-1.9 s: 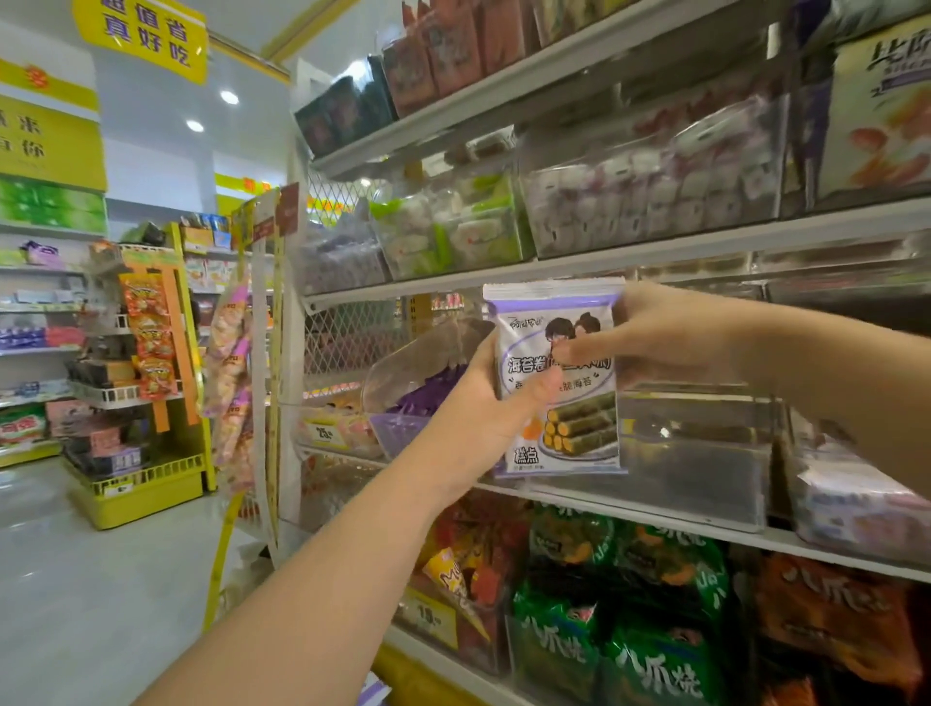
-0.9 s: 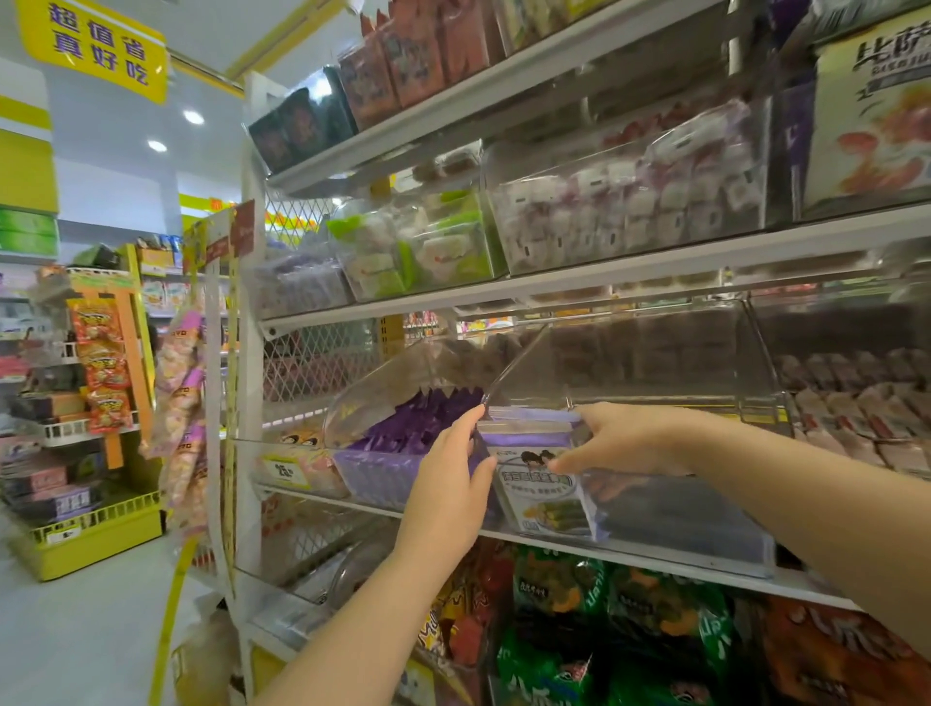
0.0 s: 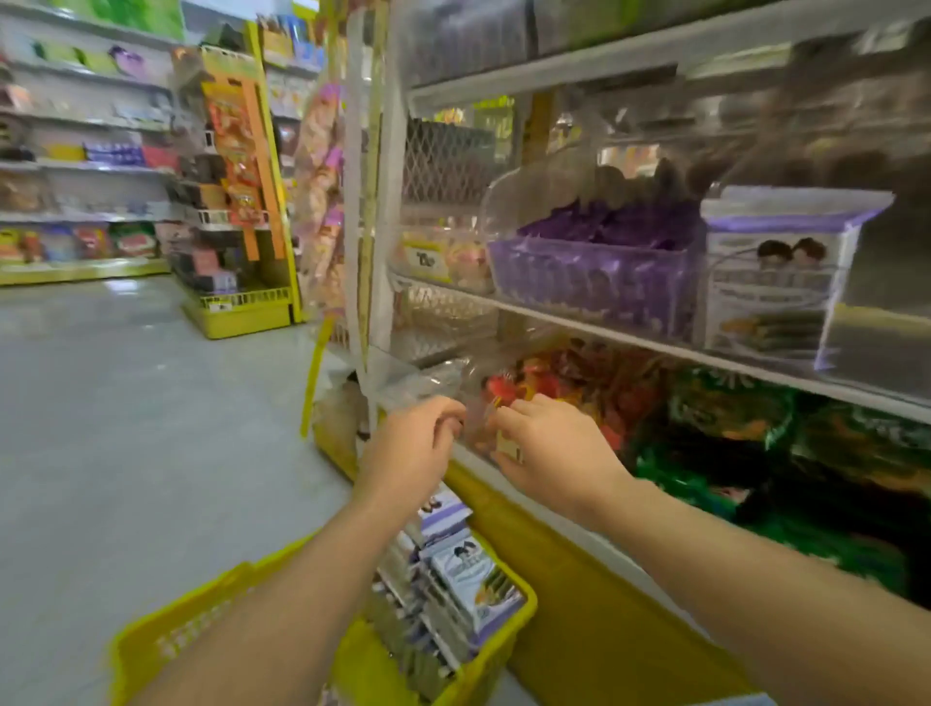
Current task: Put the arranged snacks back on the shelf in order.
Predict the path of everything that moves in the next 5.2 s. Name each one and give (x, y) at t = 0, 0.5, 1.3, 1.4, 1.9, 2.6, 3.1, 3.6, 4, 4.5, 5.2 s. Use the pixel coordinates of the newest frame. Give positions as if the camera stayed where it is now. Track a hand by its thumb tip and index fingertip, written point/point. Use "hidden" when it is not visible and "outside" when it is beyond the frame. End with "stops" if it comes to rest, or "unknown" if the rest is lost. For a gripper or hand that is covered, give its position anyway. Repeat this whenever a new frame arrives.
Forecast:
purple and white seaweed roll packet: (441, 509) (420, 497) (420, 493) (417, 488) (388, 569) (389, 591) (399, 430) (632, 207) outside (912, 60) hidden
purple and white seaweed roll packet: (474, 582) (474, 582) (474, 582) (474, 582) (474, 582) (462, 566) (453, 441) (659, 262) outside (848, 172) (790, 231)
left hand: (450, 415)/(466, 408) (403, 504)/(404, 485) (406, 478)/(396, 477) (400, 478)/(391, 479) (398, 555)/(410, 543) (383, 579)/(385, 569) (415, 414)/(430, 421) (649, 240)/(613, 213) outside (780, 184)/(780, 177) (735, 256)/(754, 239)
right hand: (489, 443)/(486, 425) (447, 555)/(463, 504) (430, 522)/(444, 486) (432, 509)/(447, 473) (407, 523)/(406, 498) (449, 571)/(471, 517) (443, 415)/(467, 379) (676, 204)/(661, 158) outside (822, 164)/(855, 98) (789, 202)/(791, 209)

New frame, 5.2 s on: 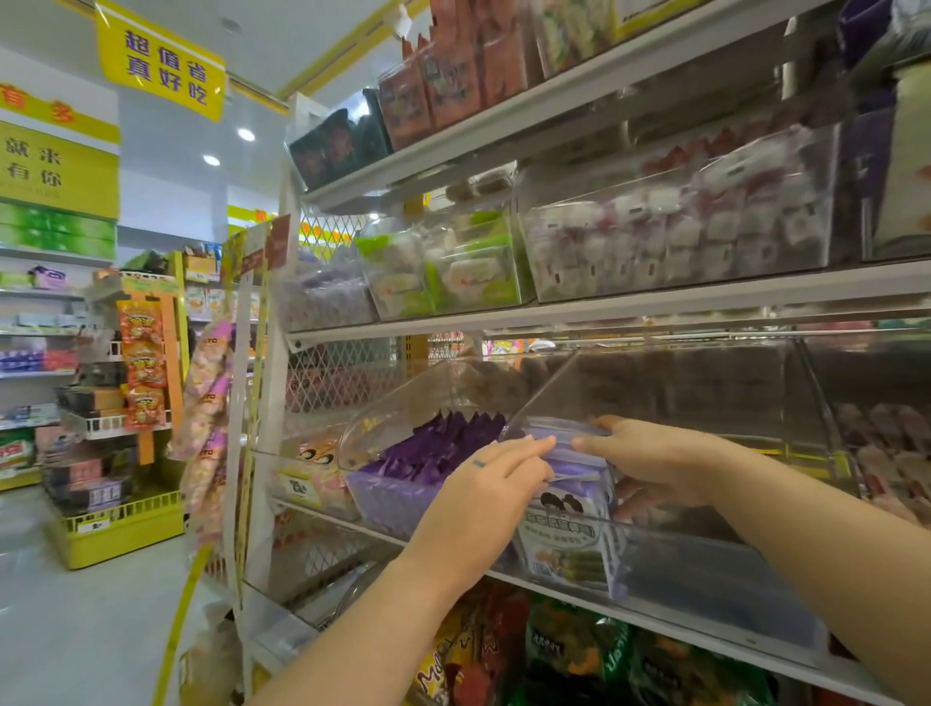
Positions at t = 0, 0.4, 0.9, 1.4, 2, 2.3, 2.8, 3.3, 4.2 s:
purple and white seaweed roll packet: (573, 463) (563, 439) stops
purple and white seaweed roll packet: outside outside outside outside outside outside outside outside (308, 704)
purple and white seaweed roll packet: hidden hidden hidden hidden hidden hidden outside outside (364, 697)
left hand: (531, 495)/(542, 479) (508, 474)/(517, 440) (281, 702)/(288, 689) outside outside outside outside outside (318, 660)/(349, 697)
right hand: (564, 443)/(580, 435) (553, 417)/(543, 380) (333, 701)/(318, 687) outside outside outside outside outside (344, 664)/(313, 692)

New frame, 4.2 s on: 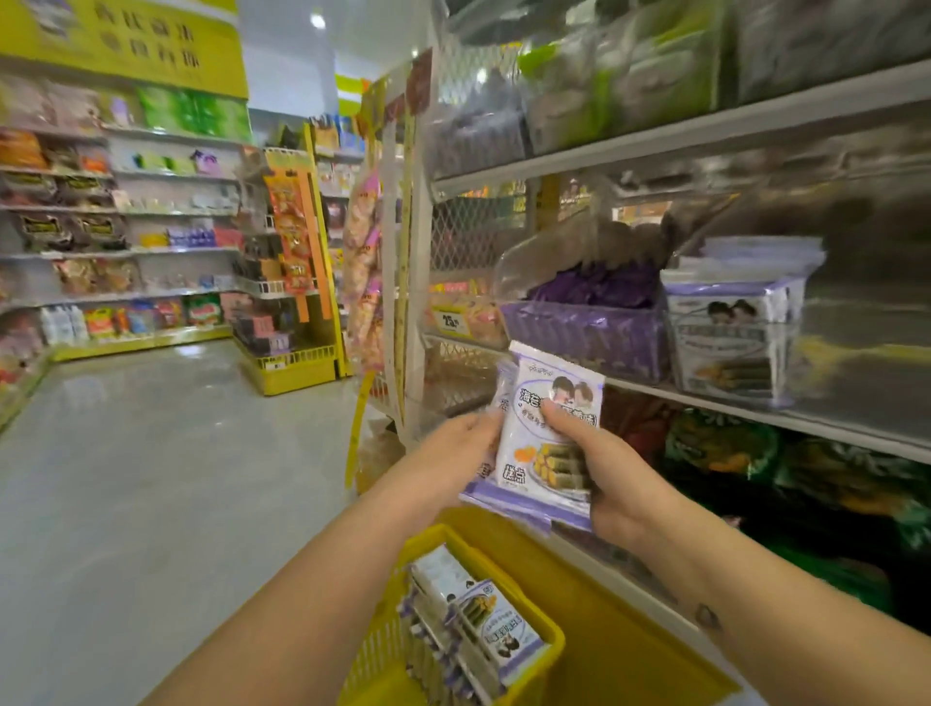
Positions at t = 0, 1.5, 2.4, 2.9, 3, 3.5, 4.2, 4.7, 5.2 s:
purple and white seaweed roll packet: (502, 437) (884, 137) hidden hidden hidden hidden hidden hidden hidden
purple and white seaweed roll packet: (550, 434) (859, 198) (771, 242) hidden hidden hidden hidden hidden hidden
purple and white seaweed roll packet: (498, 629) (498, 629) (498, 629) (498, 629) (498, 629) (483, 619) (419, 608) (402, 554) (429, 569)
purple and white seaweed roll packet: hidden hidden hidden hidden hidden hidden (485, 625) (483, 566) (484, 537)
left hand: (507, 411)/(534, 436) (761, 254)/(751, 234) (724, 251)/(720, 234) (443, 452)/(451, 441) (423, 500)/(430, 489) (454, 613)/(462, 616) (399, 593)/(397, 588) (383, 561)/(385, 554) (438, 510)/(465, 508)
right hand: (534, 410)/(512, 424) (858, 196)/(868, 165) (737, 161)/(735, 179) (482, 457)/(480, 455) (473, 518)/(468, 514) (470, 642)/(483, 589) (470, 648)/(485, 586) (466, 580)/(489, 539) (489, 581)/(468, 489)

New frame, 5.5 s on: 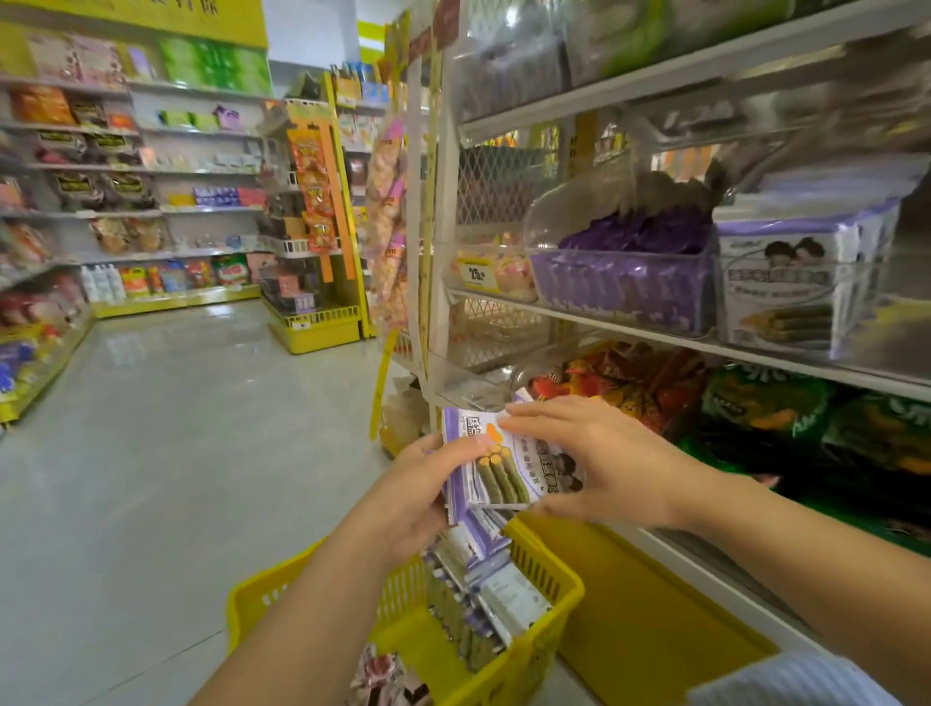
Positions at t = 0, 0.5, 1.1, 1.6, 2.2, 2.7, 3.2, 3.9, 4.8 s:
purple and white seaweed roll packet: (473, 517) (532, 387) (587, 342) (924, 78) outside (918, 101) hidden hidden hidden
purple and white seaweed roll packet: (512, 463) (552, 363) (591, 344) (841, 156) outside (908, 152) (853, 186) hidden hidden
left hand: (494, 443)/(498, 440) (535, 374)/(529, 355) (598, 328)/(582, 288) (851, 141)/(798, 82) (833, 166)/(844, 134) (774, 185)/(798, 176) (768, 180)/(791, 179) (512, 392)/(529, 388) (450, 565)/(462, 563)
right hand: (523, 509)/(492, 408) (583, 343)/(561, 337) (632, 303)/(622, 279) (888, 117)/(834, 86) outside (902, 154)/outside (821, 149)/(832, 161) (526, 359)/(523, 350) (453, 556)/(466, 503)

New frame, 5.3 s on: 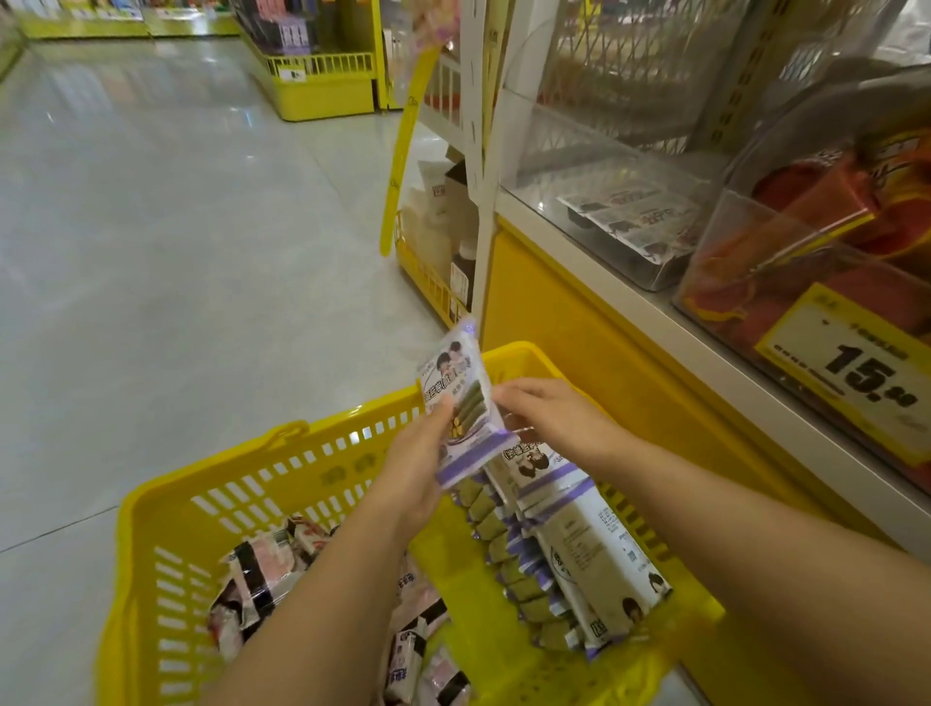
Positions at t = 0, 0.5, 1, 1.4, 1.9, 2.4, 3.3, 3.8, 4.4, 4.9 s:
purple and white seaweed roll packet: (463, 405) (448, 424) (470, 422) hidden hidden hidden hidden hidden hidden hidden
purple and white seaweed roll packet: (535, 469) (519, 434) (719, 642) hidden hidden hidden hidden hidden hidden hidden
left hand: (453, 395)/(472, 397) (449, 408)/(448, 407) (452, 339)/(465, 353) (687, 449)/(671, 452) unknown
right hand: (491, 388)/(473, 398) (507, 462)/(535, 399) outside/(663, 449) unknown

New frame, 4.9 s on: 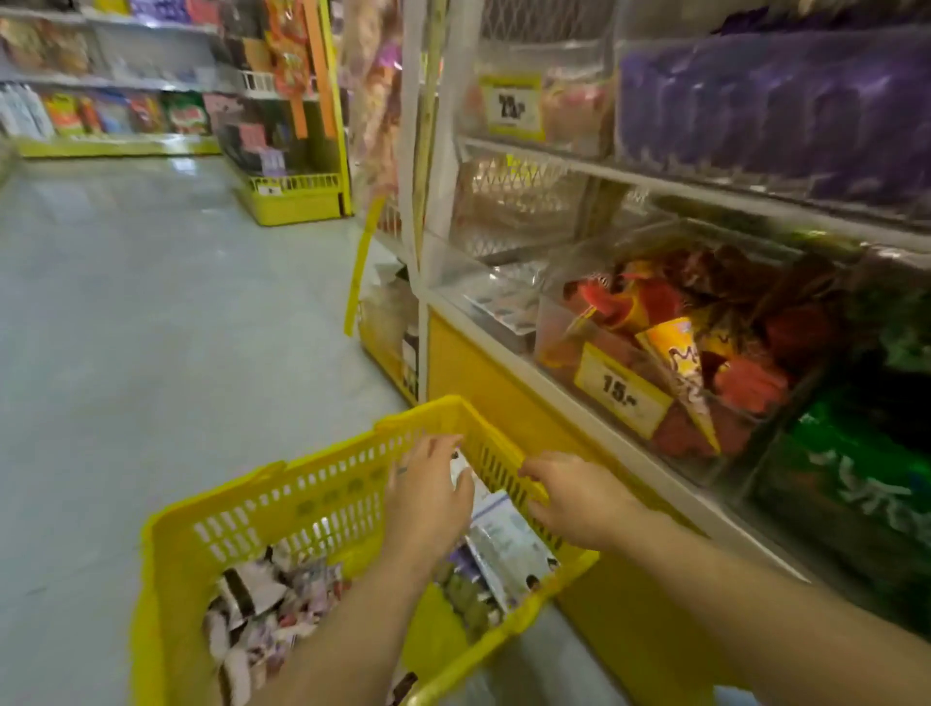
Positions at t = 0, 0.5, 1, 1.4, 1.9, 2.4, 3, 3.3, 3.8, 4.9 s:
purple and white seaweed roll packet: (509, 550) (487, 546) (453, 496) (396, 512) (382, 525) (402, 520) (350, 535) (348, 530) (345, 507) (282, 507)
purple and white seaweed roll packet: hidden hidden (514, 572) (493, 556) (480, 524) (438, 514) (395, 534) (395, 538) (390, 516) (295, 509)
purple and white seaweed roll packet: (465, 480) (465, 480) (465, 480) (465, 480) (465, 480) (465, 480) (465, 480) (446, 484) (445, 468) (332, 514)
left hand: (468, 466)/(466, 430) (443, 538)/(444, 521) (445, 490)/(446, 490) (390, 487)/(357, 494) (383, 505)/(364, 501) (422, 494)/(438, 496) (381, 520)/(346, 524) (385, 527)/(359, 524) (384, 508)/(363, 499) (328, 510)/(284, 501)
right hand: (521, 497)/(518, 471) (469, 560)/(485, 486) (452, 469)/(439, 448) (471, 550)/(482, 499) (463, 538)/(485, 469) (432, 485)/(453, 448) (467, 560)/(501, 508) (439, 537)/(465, 472) (479, 447)/(468, 461) (406, 547)/(416, 519)

